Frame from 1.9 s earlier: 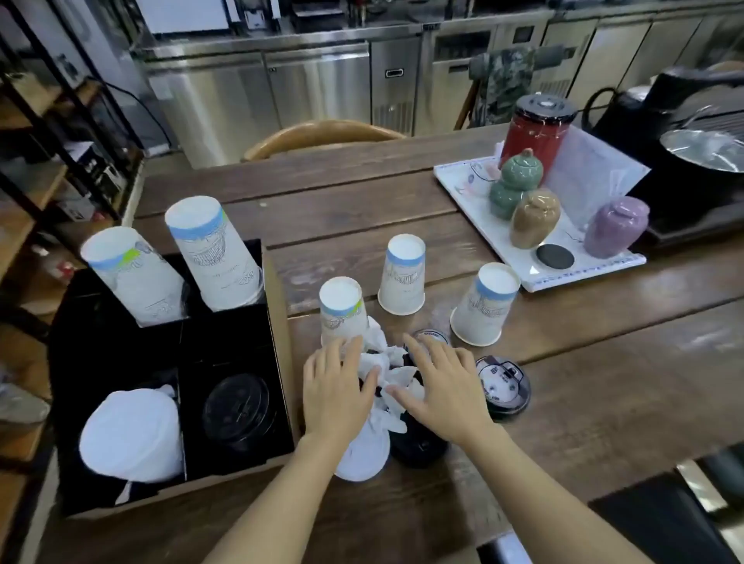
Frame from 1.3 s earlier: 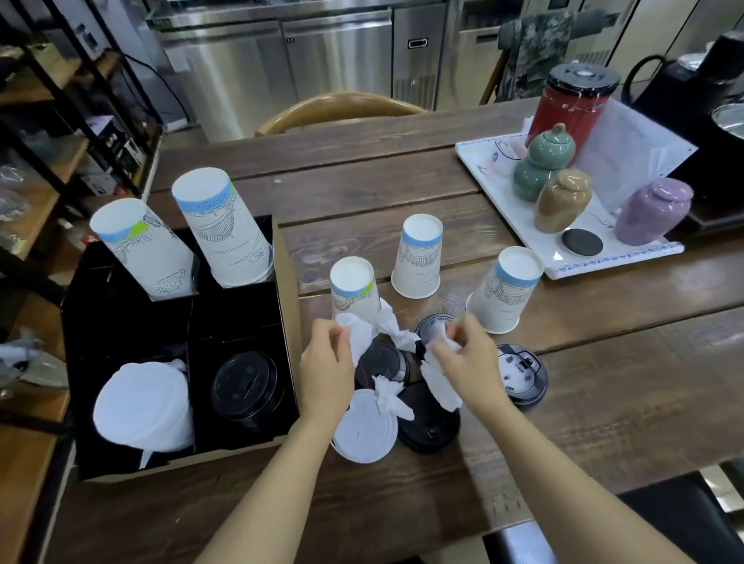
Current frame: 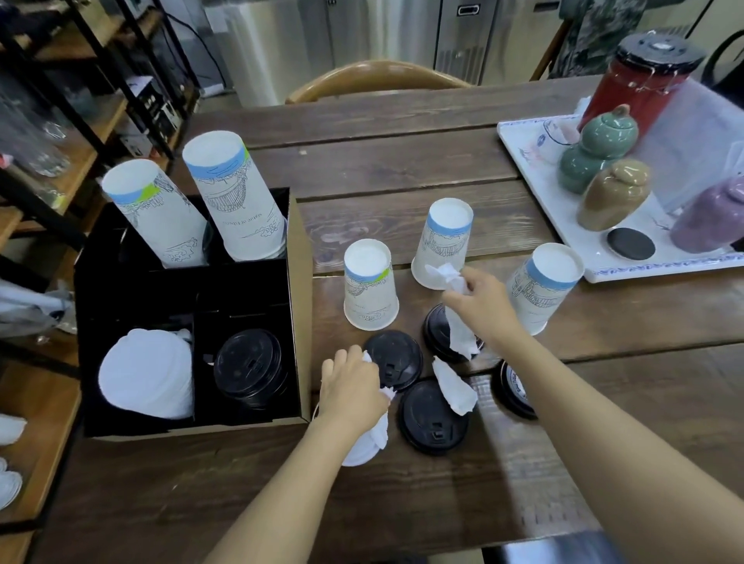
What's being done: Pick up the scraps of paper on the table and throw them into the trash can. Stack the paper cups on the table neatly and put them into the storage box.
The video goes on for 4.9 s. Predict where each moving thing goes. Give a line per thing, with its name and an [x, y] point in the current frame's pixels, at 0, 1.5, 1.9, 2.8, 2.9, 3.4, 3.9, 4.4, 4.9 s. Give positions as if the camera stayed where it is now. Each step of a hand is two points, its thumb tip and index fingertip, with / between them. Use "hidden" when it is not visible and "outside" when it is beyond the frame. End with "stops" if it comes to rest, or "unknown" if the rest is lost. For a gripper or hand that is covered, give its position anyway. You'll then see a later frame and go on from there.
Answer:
white paper scraps: [377, 419] [44, 559] outside [182, 560] outside outside outside hidden hidden
white paper scraps: [458, 316] [182, 513] outside [213, 542] [221, 543] [221, 543] [221, 543] hidden hidden
left hand: [390, 379]/[372, 380] [48, 485]/[22, 529] outside outside/[197, 558] outside/[152, 563] outside outside [138, 364]/[154, 285] [358, 259]/[337, 223]
right hand: [446, 296]/[451, 294] [136, 496]/[128, 518] outside [204, 559]/[201, 519] outside/[161, 532] outside outside [183, 353]/[216, 237] [347, 277]/[382, 202]

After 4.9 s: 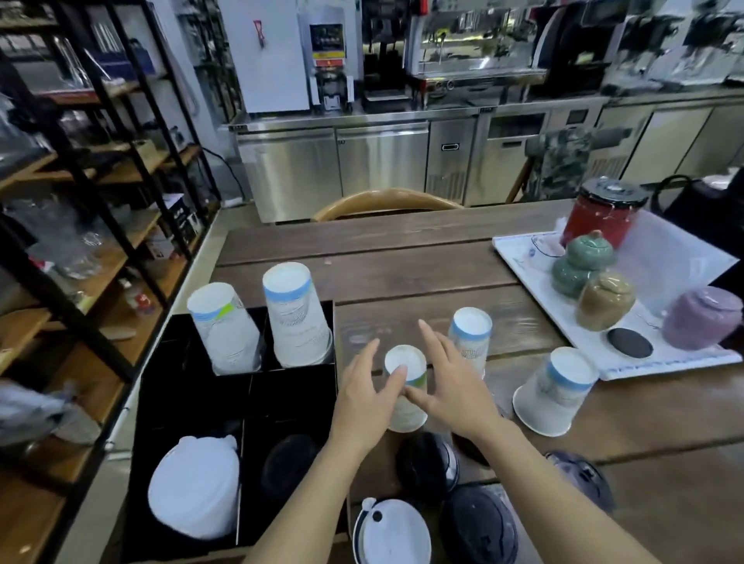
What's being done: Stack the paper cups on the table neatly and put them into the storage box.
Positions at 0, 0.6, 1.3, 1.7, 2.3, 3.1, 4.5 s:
white paper cup with blue band: [406, 386] [400, 329] [472, 326] [463, 337] [609, 290] [546, 390] [294, 305]
left hand: [404, 365]/[381, 332] [401, 306]/[395, 289] [475, 304]/[483, 295] [452, 308]/[464, 314] [581, 268]/[599, 263] [524, 369]/[526, 373] [250, 245]/[265, 255]
right hand: [394, 381]/[419, 314] [386, 323]/[401, 269] [460, 318]/[479, 301] [449, 338]/[471, 313] [582, 284]/[635, 246] [538, 426]/[556, 378] [279, 283]/[292, 219]

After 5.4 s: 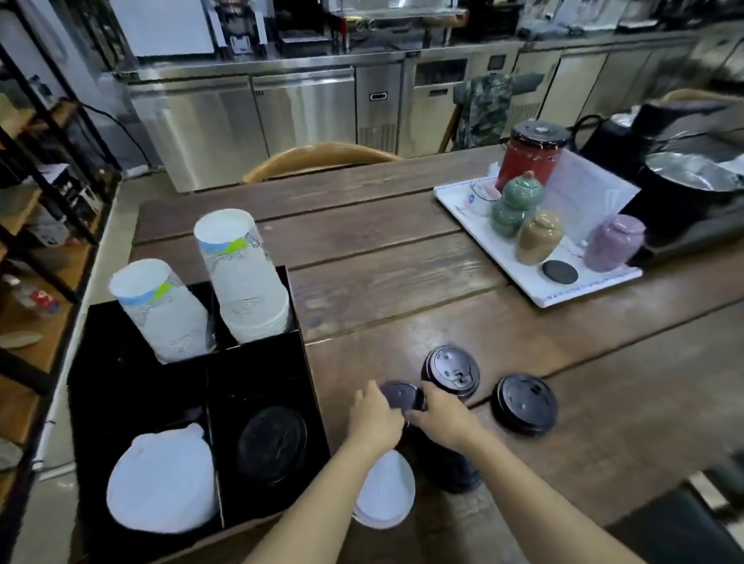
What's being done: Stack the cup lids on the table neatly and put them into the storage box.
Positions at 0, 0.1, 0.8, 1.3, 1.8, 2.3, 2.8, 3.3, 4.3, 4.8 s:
black cup lid: [400, 399] [398, 401] [447, 357] [449, 370] [517, 355] [568, 352] [564, 369] [519, 379] [501, 388] [398, 353]
black cup lid: [524, 404] [524, 404] [524, 404] [524, 404] [524, 404] [563, 390] [582, 387] [582, 387] hidden hidden
left hand: [396, 406]/[378, 384] [394, 415]/[372, 397] [441, 356]/[430, 354] [454, 367]/[439, 364] [518, 350]/[515, 347] [587, 425]/[509, 363] [484, 399]/[502, 348] [526, 378]/[504, 382] [509, 379]/[498, 381] [401, 356]/[400, 353]
right hand: [406, 408]/[415, 386] [408, 411]/[417, 386] [467, 343]/[463, 332] [462, 354]/[458, 346] [538, 347]/[535, 338] [593, 347]/[581, 339] [594, 365]/[571, 349] [528, 363]/[511, 356] [500, 371]/[504, 366] [481, 478]/[444, 415]

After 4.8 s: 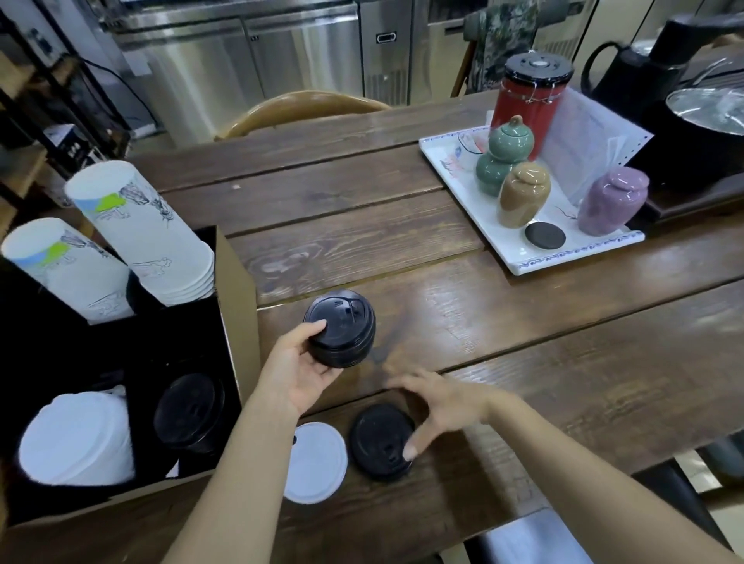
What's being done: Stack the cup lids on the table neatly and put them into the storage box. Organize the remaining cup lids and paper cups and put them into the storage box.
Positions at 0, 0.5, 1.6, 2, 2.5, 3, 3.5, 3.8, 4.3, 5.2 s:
black cup lid: [339, 322] [328, 353] [425, 341] [461, 361] [399, 369] [381, 390] [368, 379] [303, 332] [147, 386] [133, 402]
black cup lid: [382, 442] [373, 417] [373, 412] [387, 403] [376, 420] hidden hidden hidden hidden hidden
left hand: [330, 326]/[336, 322] [323, 358]/[324, 354] [389, 425]/[378, 351] [415, 439]/[389, 361] [385, 371]/[379, 366] [365, 381]/[353, 368] [359, 380]/[363, 377] [284, 331]/[296, 338] [125, 395]/[144, 397] [154, 428]/[152, 412]
right hand: [402, 455]/[384, 387] [412, 432]/[360, 372] [445, 346]/[434, 330] [481, 377]/[466, 353] [407, 366]/[401, 354] [368, 374]/[381, 382] [352, 374]/[386, 360] [297, 316]/[316, 306] [133, 364]/[172, 355] [264, 362]/[279, 354]

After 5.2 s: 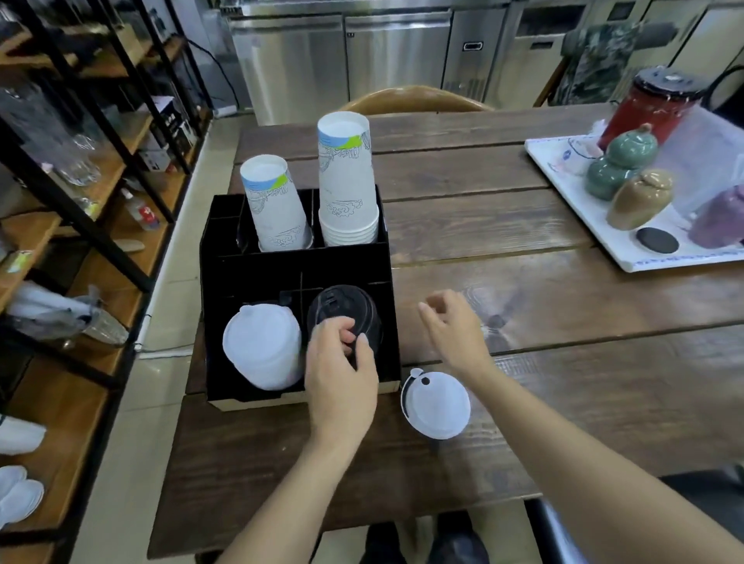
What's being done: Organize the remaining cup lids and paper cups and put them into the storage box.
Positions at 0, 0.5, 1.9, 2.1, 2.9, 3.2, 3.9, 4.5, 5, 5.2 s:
white cup lid: [436, 404] [436, 401] [248, 331] [251, 330] [251, 330] [253, 324] [251, 333] [248, 322] stops
left hand: [359, 331]/[354, 320] [431, 401]/[410, 398] [229, 334]/[242, 332] [225, 327]/[238, 311] [222, 317]/[234, 324] [227, 316]/[232, 319] [233, 335]/[229, 347] [220, 277]/[214, 275] [337, 136]/[325, 135] [331, 144]/[340, 140]
right hand: [420, 303]/[425, 301] [443, 401]/[452, 385] [277, 318]/[268, 295] [273, 317]/[268, 299] [257, 317]/[251, 292] [271, 297]/[256, 299] [259, 302]/[247, 306] [284, 247]/[283, 247] [331, 222]/[359, 174] [321, 223]/[346, 171]

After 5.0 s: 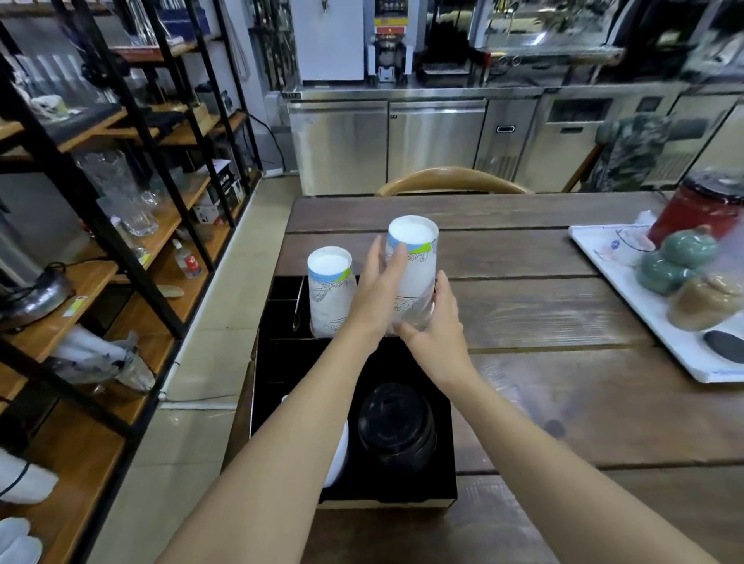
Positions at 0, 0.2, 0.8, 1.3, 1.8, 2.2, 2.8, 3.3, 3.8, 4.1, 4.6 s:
black cup lid: [394, 419] [394, 419] [394, 419] [394, 419] [394, 419] [394, 419] [394, 419] [425, 445] [410, 494] stops
white cup lid: [336, 448] [336, 448] [336, 448] [336, 448] [336, 448] [336, 448] [336, 448] [336, 448] [336, 448] [315, 449] [316, 438]
left hand: [410, 243]/[393, 234] [403, 249]/[408, 241] [388, 273]/[376, 268] [288, 259]/[294, 255] [303, 256]/[330, 264] [292, 273]/[300, 270] [377, 375]/[365, 369] [406, 403]/[391, 391] [371, 382]/[371, 360] [293, 405]/[282, 380] [297, 408]/[294, 385]
right hand: [393, 319]/[422, 272] [384, 322]/[411, 269] [405, 303]/[444, 250] [340, 314]/[340, 274] [312, 328]/[337, 285] [333, 323]/[339, 282] [406, 367]/[418, 375] [422, 411]/[425, 391] [420, 384]/[425, 368] [343, 394]/[355, 406] [334, 393]/[334, 400]

